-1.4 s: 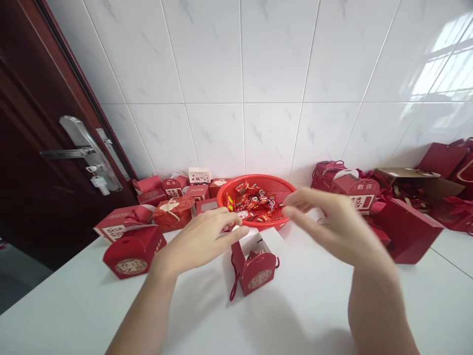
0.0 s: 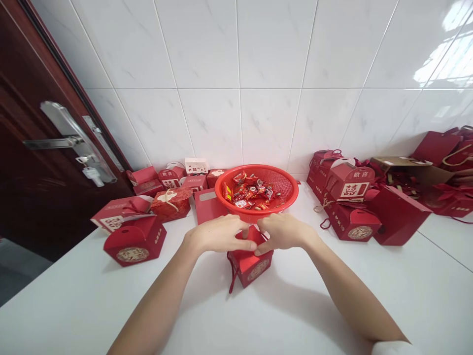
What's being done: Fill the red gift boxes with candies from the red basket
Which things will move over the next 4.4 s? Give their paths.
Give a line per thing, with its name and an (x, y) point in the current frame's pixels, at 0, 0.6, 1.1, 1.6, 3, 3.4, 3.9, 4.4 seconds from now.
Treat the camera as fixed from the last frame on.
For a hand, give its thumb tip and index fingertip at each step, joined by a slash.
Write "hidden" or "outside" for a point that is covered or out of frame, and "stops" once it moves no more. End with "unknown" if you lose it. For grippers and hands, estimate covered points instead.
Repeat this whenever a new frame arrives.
red gift box with gold emblem and cord handles: (251, 257) (260, 248) (276, 249) (265, 245) (368, 197) (364, 198) stops
left hand: (257, 244)/(243, 248) (258, 241)/(253, 233) (259, 240)/(271, 222) (265, 210)/(262, 192) (268, 206)/(269, 206) (271, 211)/(272, 210) (272, 215)/(274, 216) (274, 219)/(276, 219)
right hand: (257, 254)/(267, 242) (268, 227)/(276, 224) (273, 226)/(275, 222) (277, 219)/(278, 213) (384, 161)/(378, 161) (377, 164)/(372, 166) (363, 166)/(361, 169) (351, 179)/(353, 174)

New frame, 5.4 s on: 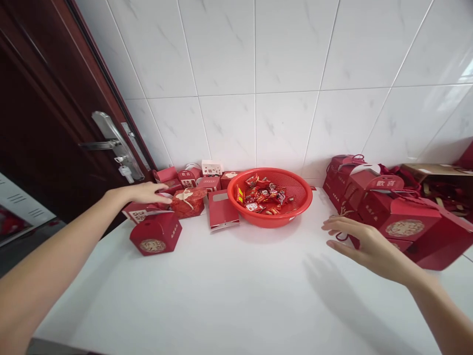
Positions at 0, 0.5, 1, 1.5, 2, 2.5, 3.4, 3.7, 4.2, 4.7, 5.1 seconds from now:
red gift box with gold emblem and rounded flaps: (156, 235) (158, 250) (158, 258) (195, 261) (255, 257) (257, 259) (257, 260) (257, 264) (266, 252) stops
right hand: (328, 239)/(322, 233) (307, 253)/(302, 250) (310, 255)/(303, 251) (299, 261)/(291, 255) (261, 246)/(269, 239) (281, 237)/(279, 238) unknown

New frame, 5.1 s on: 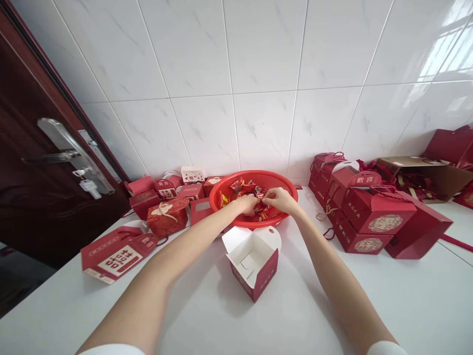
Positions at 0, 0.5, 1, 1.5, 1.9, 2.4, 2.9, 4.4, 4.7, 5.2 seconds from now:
red and white wrapped candy: hidden hidden hidden hidden hidden (253, 198) (256, 187) hidden hidden hidden
left hand: (254, 217)/(257, 211) (262, 187)/(264, 190) (253, 203)/(253, 197) (252, 209)/(257, 200) (260, 197)/(256, 200) (254, 211)/(253, 203) (257, 197)/(260, 182) (258, 207)/(260, 200) (257, 213)/(258, 206) (257, 192)/(258, 184)
right hand: (263, 200)/(266, 203) (267, 193)/(269, 193) (268, 195)/(273, 192) (267, 191)/(270, 189) (267, 186)/(272, 187) (266, 187)/(272, 187) (267, 184)/(271, 185) (271, 179)/(273, 181) stops

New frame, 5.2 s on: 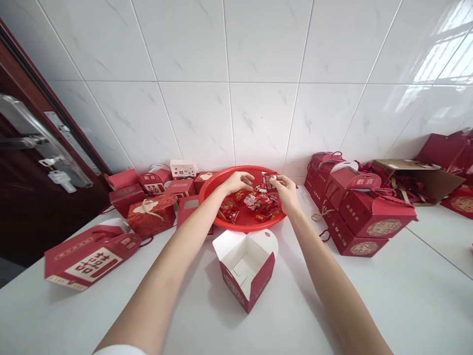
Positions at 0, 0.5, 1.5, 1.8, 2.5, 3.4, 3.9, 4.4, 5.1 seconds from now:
dark red candy packet with white edge: (269, 181) (269, 181) (280, 176) (280, 176) (277, 178) (279, 177) (282, 175) (281, 176) (263, 186)
orange-red candy packet: hidden hidden hidden hidden (258, 175) (244, 208) (240, 279) (240, 279) hidden
left hand: (251, 191)/(253, 182) (246, 193)/(247, 191) (257, 192)/(255, 192) (272, 206)/(273, 203) (267, 183)/(261, 180) (244, 226)/(240, 223) (262, 206)/(266, 207) (277, 196)/(278, 196) (234, 260)/(239, 242)
right hand: (268, 178)/(270, 180) (268, 178)/(270, 180) (281, 172)/(282, 177) (280, 173)/(281, 177) (278, 174)/(278, 177) (279, 173)/(280, 177) (283, 174)/(283, 176) (283, 174)/(282, 176) (268, 182)/(268, 186)

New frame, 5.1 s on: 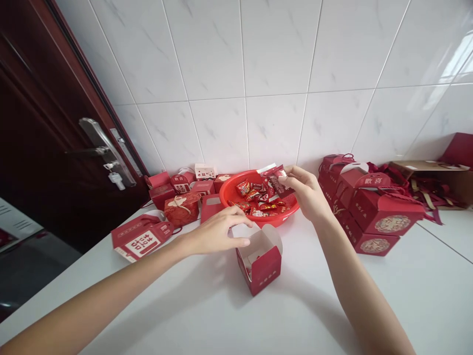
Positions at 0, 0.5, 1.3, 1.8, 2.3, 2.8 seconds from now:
red gift box with gold emblem and rounded flaps: (259, 260) (261, 265) (255, 267) (253, 265) stops
dark red candy packet with white edge: (275, 180) (259, 237) (250, 262) (250, 262) hidden hidden
left hand: (251, 241)/(254, 229) (240, 263)/(245, 242) (236, 266)/(248, 232) (240, 252)/(246, 234) (246, 272)/(253, 248) (255, 269)/(257, 245)
right hand: (278, 177)/(279, 180) (260, 235)/(265, 237) (261, 242)/(248, 236) (262, 262)/(255, 232) (262, 251)/(260, 242) (251, 276)/(252, 252)

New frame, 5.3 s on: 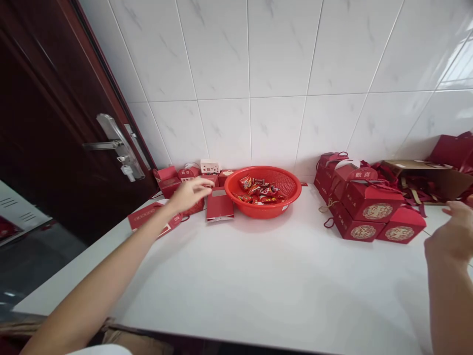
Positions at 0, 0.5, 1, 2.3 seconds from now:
red gift box with cream double-happiness label: (152, 219) (146, 230) (204, 234) (250, 248)
left hand: (221, 196)/(220, 193) (166, 210)/(160, 210) (213, 215)/(211, 214) (259, 239)/(248, 244)
right hand: (443, 196)/(459, 198) (322, 213)/(321, 214) (281, 236)/(278, 233) (267, 241)/(267, 235)

